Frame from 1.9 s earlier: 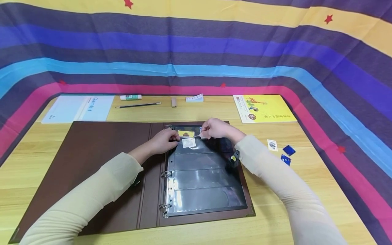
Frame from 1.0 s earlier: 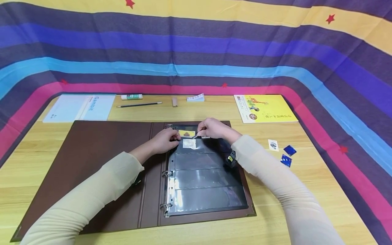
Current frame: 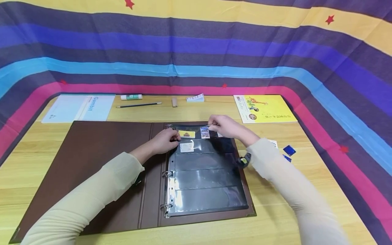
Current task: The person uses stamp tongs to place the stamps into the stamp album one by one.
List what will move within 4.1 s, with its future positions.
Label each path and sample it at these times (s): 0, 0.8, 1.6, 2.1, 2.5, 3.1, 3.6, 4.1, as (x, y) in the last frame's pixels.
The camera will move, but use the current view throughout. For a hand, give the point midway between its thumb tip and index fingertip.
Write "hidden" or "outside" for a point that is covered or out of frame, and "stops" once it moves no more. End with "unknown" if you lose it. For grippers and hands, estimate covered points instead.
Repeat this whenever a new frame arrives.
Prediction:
metal stamp tongs: (208, 126) (278, 144) (282, 150) (274, 152) (275, 142) (276, 140) (272, 130) (226, 126)
white stamp with dark gray picture: (274, 143) (274, 143) (272, 145) (269, 148) (271, 146) (269, 145) (260, 135) (216, 130)
right hand: (209, 128) (279, 145) (288, 153) (279, 153) (278, 142) (279, 141) (275, 132) (230, 128)

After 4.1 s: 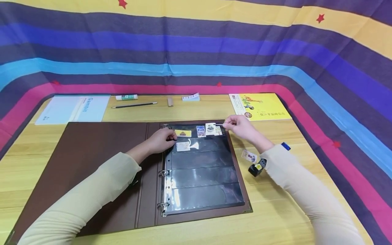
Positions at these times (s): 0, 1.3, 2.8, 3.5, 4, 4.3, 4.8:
metal stamp tongs: (222, 125) (208, 132) (253, 156) (261, 147) (265, 149) (264, 148) (265, 142)
white stamp with dark gray picture: (211, 129) (201, 142) (202, 145) stops
cream stamp with orange and blue figure: (249, 156) hidden (249, 156) (255, 155) (255, 154) (255, 154) (255, 149)
right hand: (225, 126) (210, 132) (255, 157) (265, 149) (269, 151) (269, 151) (269, 143)

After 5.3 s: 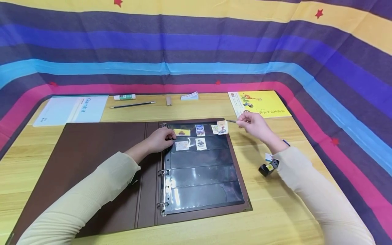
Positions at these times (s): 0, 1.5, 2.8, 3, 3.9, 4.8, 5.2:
metal stamp tongs: (234, 122) (228, 134) (225, 131) (230, 125) (280, 161) (277, 156) (277, 156)
cream stamp with orange and blue figure: (222, 127) (219, 142) stops
right hand: (239, 123) (233, 133) (230, 129) (234, 124) (286, 163) (283, 160) (284, 158)

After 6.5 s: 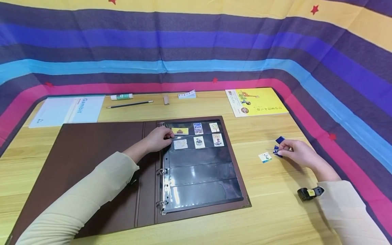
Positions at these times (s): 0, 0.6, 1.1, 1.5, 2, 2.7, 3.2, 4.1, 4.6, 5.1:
metal stamp tongs: (275, 152) (276, 154) (277, 157) (272, 159) (271, 153) (270, 148) (239, 138) (204, 143) (200, 140) (199, 140)
white and teal panda stamp: (265, 157) (266, 158) (266, 158) (262, 154) (261, 154) (259, 151) (228, 140) (193, 145) (189, 144) (188, 145)
left hand: (170, 139) (170, 139) (170, 139) (170, 139) (170, 139) (170, 139) (170, 140) (172, 156) stops
right hand: (280, 153) (282, 158) (283, 159) (279, 161) (276, 158) (275, 152) (244, 142) (206, 146) (202, 144) (201, 145)

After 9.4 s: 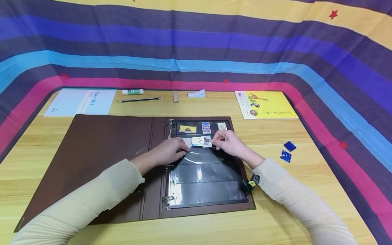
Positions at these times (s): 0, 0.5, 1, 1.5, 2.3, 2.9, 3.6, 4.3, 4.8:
metal stamp tongs: (209, 140) (209, 139) (208, 139) (203, 146) (202, 144) (199, 145) (195, 148) (235, 131) (293, 153)
white and teal panda stamp: (198, 142) (198, 141) (197, 142) (192, 151) (191, 152) (190, 153) (188, 157) stops
left hand: (186, 153) (186, 153) (183, 149) (182, 149) stops
right hand: (213, 144) (213, 143) (211, 144) (206, 148) (204, 146) (201, 146) (195, 147) (236, 134) (297, 156)

